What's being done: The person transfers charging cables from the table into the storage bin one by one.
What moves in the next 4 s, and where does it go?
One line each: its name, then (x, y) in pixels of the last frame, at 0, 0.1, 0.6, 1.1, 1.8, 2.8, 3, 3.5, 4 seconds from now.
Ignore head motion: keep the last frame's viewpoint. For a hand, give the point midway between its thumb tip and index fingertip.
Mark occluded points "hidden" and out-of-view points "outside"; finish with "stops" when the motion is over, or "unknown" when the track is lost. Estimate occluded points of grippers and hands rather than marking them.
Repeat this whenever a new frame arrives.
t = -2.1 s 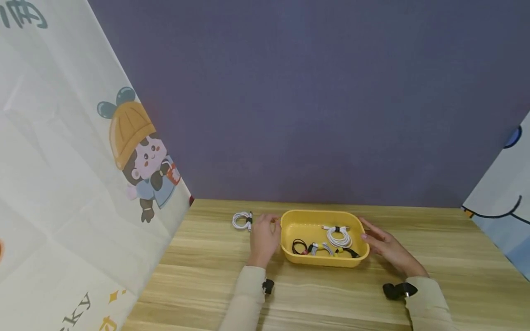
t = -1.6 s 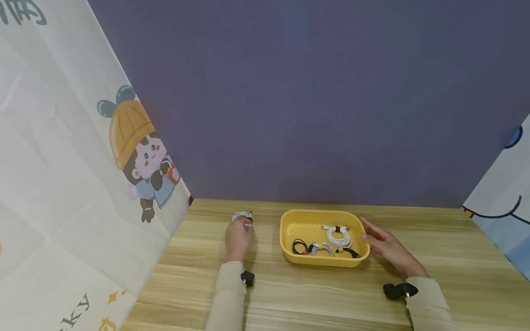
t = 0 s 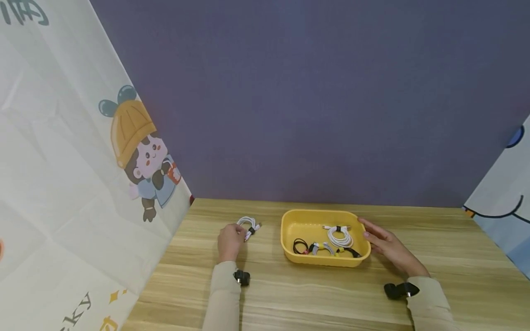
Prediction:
coiled white charging cable with black strap: (248, 227) (248, 227) (248, 227) (249, 228) (250, 227) (255, 222) (256, 220) (259, 219) (261, 216)
left hand: (246, 233) (245, 233) (241, 230) (241, 232) (241, 229) (246, 222) (247, 221) (250, 219) (252, 218)

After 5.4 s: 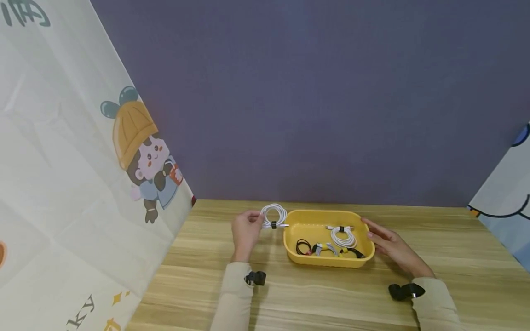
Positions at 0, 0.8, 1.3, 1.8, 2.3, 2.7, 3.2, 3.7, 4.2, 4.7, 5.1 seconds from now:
coiled white charging cable with black strap: (274, 216) (281, 217) (289, 218) (293, 219) (298, 221) (301, 221) (302, 221) (303, 222) (306, 223) stops
left hand: (265, 216) (273, 217) (280, 219) (285, 219) (290, 221) (293, 221) (294, 221) (295, 221) (299, 222) stops

